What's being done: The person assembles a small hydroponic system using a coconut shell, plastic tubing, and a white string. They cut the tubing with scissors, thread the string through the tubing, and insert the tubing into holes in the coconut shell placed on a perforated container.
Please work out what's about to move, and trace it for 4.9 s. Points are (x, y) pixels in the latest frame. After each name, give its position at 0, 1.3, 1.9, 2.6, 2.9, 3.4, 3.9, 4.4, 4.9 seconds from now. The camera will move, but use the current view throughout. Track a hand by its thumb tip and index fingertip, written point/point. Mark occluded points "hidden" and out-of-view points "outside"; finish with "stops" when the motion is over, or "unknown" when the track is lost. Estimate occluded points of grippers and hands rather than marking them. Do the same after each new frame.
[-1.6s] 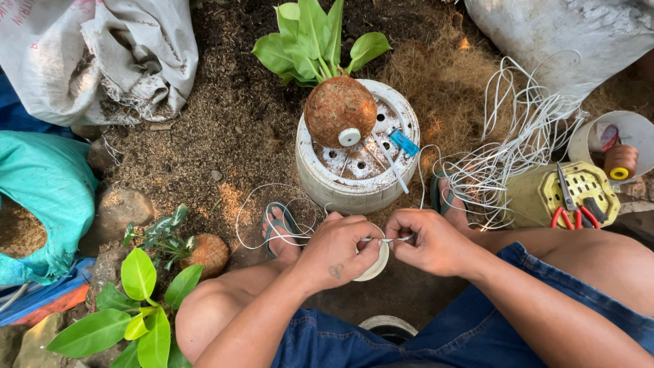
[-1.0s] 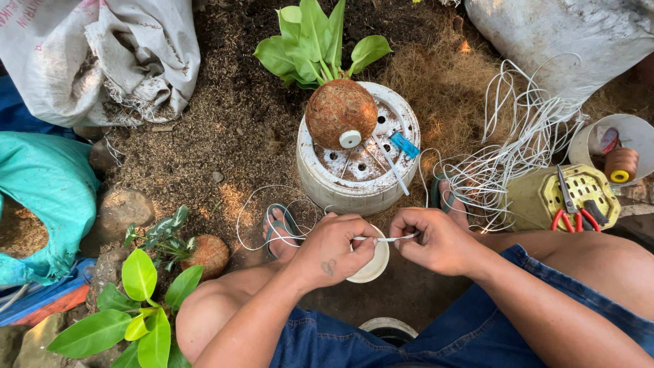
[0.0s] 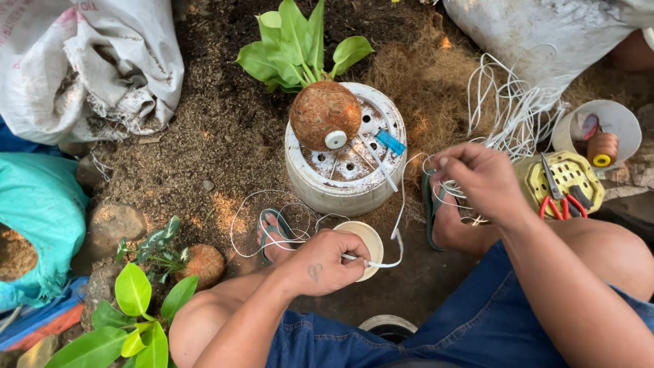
white cord: (392, 264) (373, 245) (371, 247) (358, 197) (344, 191) stops
translucent white glue stick: (379, 163) (367, 170) (407, 131) (305, 160) (294, 156) (294, 158) (299, 160) stops
blue lighter: (389, 141) (383, 163) (459, 146) (423, 143) (387, 167) (379, 168) stops
left hand: (362, 265)/(365, 263) (349, 246)/(363, 241) (359, 210)/(368, 187) (303, 162)/(318, 157) (296, 158)/(308, 151) (308, 161)/(311, 148) stops
right hand: (450, 163)/(440, 163) (379, 176)/(391, 164) (429, 165)/(423, 151) (415, 132)/(409, 130) (392, 137)/(374, 161) (383, 144)/(370, 168) (378, 146)/(367, 171) stops

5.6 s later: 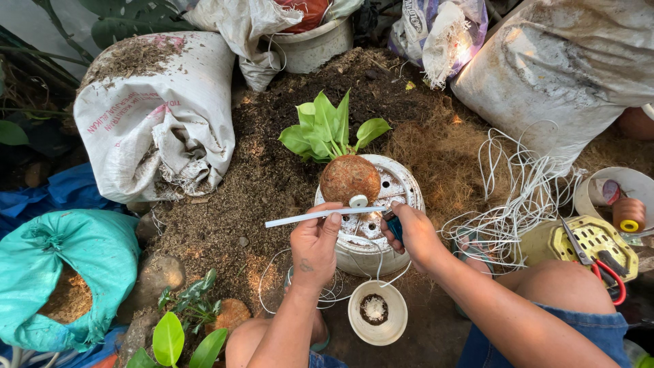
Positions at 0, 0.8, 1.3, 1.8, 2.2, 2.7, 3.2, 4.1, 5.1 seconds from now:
white cord: (370, 243) (370, 243) (377, 248) (379, 256) (377, 248) (361, 252) stops
translucent white glue stick: (327, 213) (328, 213) (328, 220) (349, 224) (434, 189) (426, 205) (443, 243) (436, 255) (436, 264)
blue lighter: (393, 225) (393, 224) (424, 201) (399, 235) (432, 205) (410, 229) (408, 253) (403, 260) (402, 265)
left hand: (338, 217)/(341, 206) (338, 217)/(341, 206) (350, 228)/(353, 221) (364, 245)/(366, 229) (354, 252)/(365, 240) (351, 254)/(355, 236) stops
right hand: (396, 205)/(386, 226) (395, 205)/(387, 227) (400, 209)/(394, 207) (390, 253)/(388, 247) (416, 221)/(411, 219) (389, 240)/(387, 236) (381, 250)/(384, 241) (378, 255)/(379, 245) (378, 257)/(378, 249)

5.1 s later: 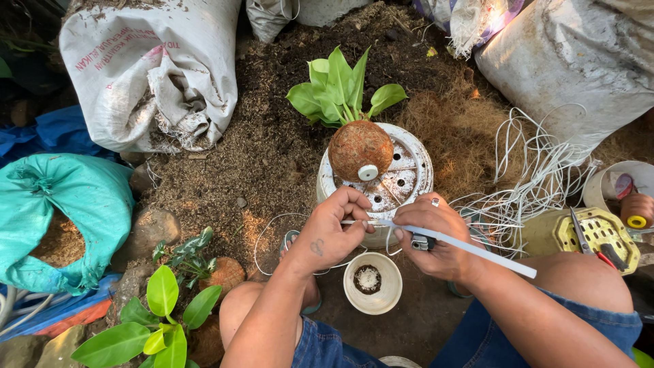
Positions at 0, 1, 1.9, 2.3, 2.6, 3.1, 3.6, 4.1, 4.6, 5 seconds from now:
white cord: (374, 223) (374, 223) (374, 217) (375, 215) (378, 223) (393, 227) (373, 227) stops
translucent white glue stick: (460, 243) (460, 242) (444, 191) (444, 251) (500, 149) (435, 185) (416, 199) (462, 206) (467, 226) (461, 231)
blue lighter: (422, 241) (422, 240) (431, 203) (416, 236) (479, 167) (435, 200) (419, 215) (437, 223) (434, 237) (428, 239)
left hand: (363, 227)/(368, 208) (363, 226)/(368, 207) (357, 222)/(353, 202) (358, 217)/(349, 199) (363, 221)/(363, 210) (358, 217)/(356, 205) (358, 220)/(350, 210) (360, 227)/(351, 218) stops
right hand: (397, 231)/(398, 222) (396, 227)/(398, 218) (405, 206)/(397, 201) (394, 220)/(393, 209) (449, 164)/(445, 156) (415, 214)/(408, 213) (409, 224)/(399, 225) (406, 224)/(403, 217) (401, 230)/(404, 221) (398, 232)/(400, 221)

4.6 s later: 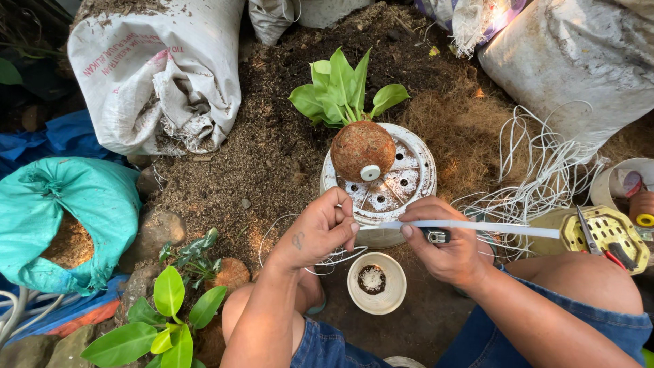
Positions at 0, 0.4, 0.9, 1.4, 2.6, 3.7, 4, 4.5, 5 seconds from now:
translucent white glue stick: (470, 225) (464, 228) (462, 236) (464, 258) (445, 270) (448, 181) (453, 189) (443, 219) (450, 156)
blue lighter: (436, 236) (431, 238) (428, 242) (423, 257) (411, 264) (439, 204) (434, 213) (416, 233) (455, 175)
left hand: (359, 225)/(352, 217) (359, 226)/(352, 218) (358, 225)/(353, 217) (358, 224)/(351, 216) (361, 225)/(355, 219) (363, 228)/(358, 220) (362, 226)/(357, 217) (360, 223)/(356, 215) (358, 240)/(359, 230)
right hand: (404, 229)/(406, 220) (400, 231)/(403, 220) (399, 232)/(399, 222) (402, 245)/(393, 234) (394, 254)/(385, 236) (413, 204)/(408, 207) (405, 213)/(402, 213) (391, 230)/(392, 219) (446, 184)/(451, 175)

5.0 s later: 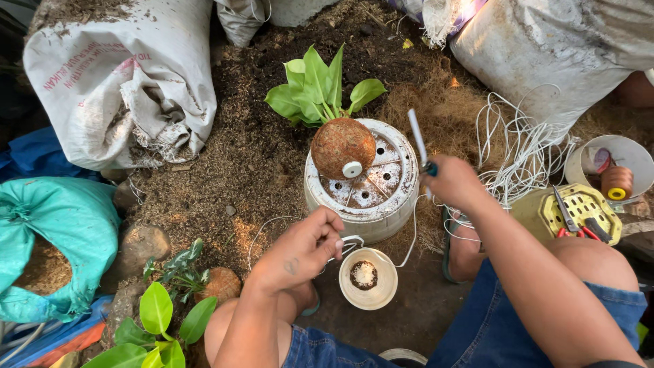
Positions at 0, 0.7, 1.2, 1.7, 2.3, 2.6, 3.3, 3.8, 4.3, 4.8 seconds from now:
white cord: (354, 239) (364, 230) (362, 263) (357, 242) (447, 263) (449, 269) (451, 261) (461, 284) (433, 217) (421, 233)
translucent white glue stick: (421, 151) (409, 173) (400, 190) (386, 189) stops
blue lighter: (430, 169) (406, 188) (420, 170) (475, 252) hidden hidden hidden hidden (568, 193) (527, 203)
left hand: (338, 243)/(338, 233) (333, 234)/(337, 228) (345, 256)/(334, 257) (274, 223)/(267, 225) (334, 285)/(316, 298) (338, 287)/(318, 306) (336, 289)/(313, 302) (345, 306)/(324, 317) (346, 251)/(349, 250) (356, 256)/(358, 255)
right hand: (422, 178)/(426, 169) (401, 197)/(408, 188) (395, 175)/(404, 184) (447, 266)/(444, 272) (546, 228)/(546, 229) (561, 221)/(563, 227) (573, 213)/(568, 221) (575, 210)/(557, 214) (526, 210)/(512, 203) (494, 217)/(489, 214)

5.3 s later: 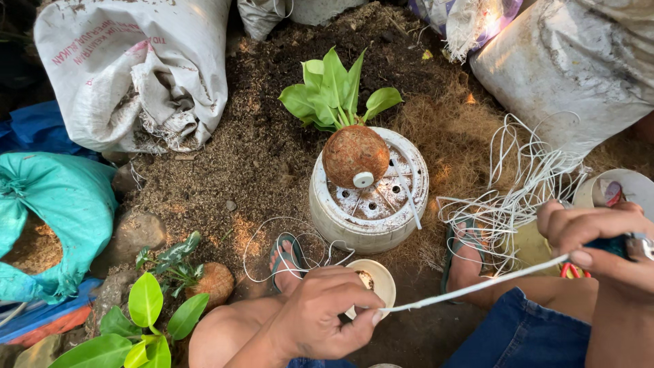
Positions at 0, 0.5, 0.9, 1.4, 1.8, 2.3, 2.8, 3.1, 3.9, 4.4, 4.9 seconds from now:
white cord: (475, 287) (480, 301) (446, 253) (450, 263) (459, 293) (463, 299) (430, 245) (408, 215) (368, 243) (363, 263) (381, 198)
blue lighter: (621, 246) (632, 262) (576, 236) (580, 239) (610, 267) (615, 273) (552, 243) (511, 218) (408, 254) (382, 264) (556, 210)
left hand: (374, 313)/(375, 307) (376, 321)/(375, 308) (366, 264)/(365, 255) (366, 277)/(364, 284) (362, 317)/(357, 307) (361, 321)/(358, 313) (350, 261)/(349, 254) (325, 224)/(324, 221) (227, 190)/(219, 164) (385, 292)/(380, 239) (259, 197)/(258, 197)
right hand: (572, 258)/(563, 255) (595, 281)/(580, 274) (528, 235)/(520, 221) (534, 253)/(534, 255) (556, 280)/(554, 281) (567, 292)/(557, 290) (513, 246)/(499, 235) (490, 221)/(489, 200) (387, 260)/(381, 252) (368, 272)/(367, 266) (513, 217)/(504, 208)

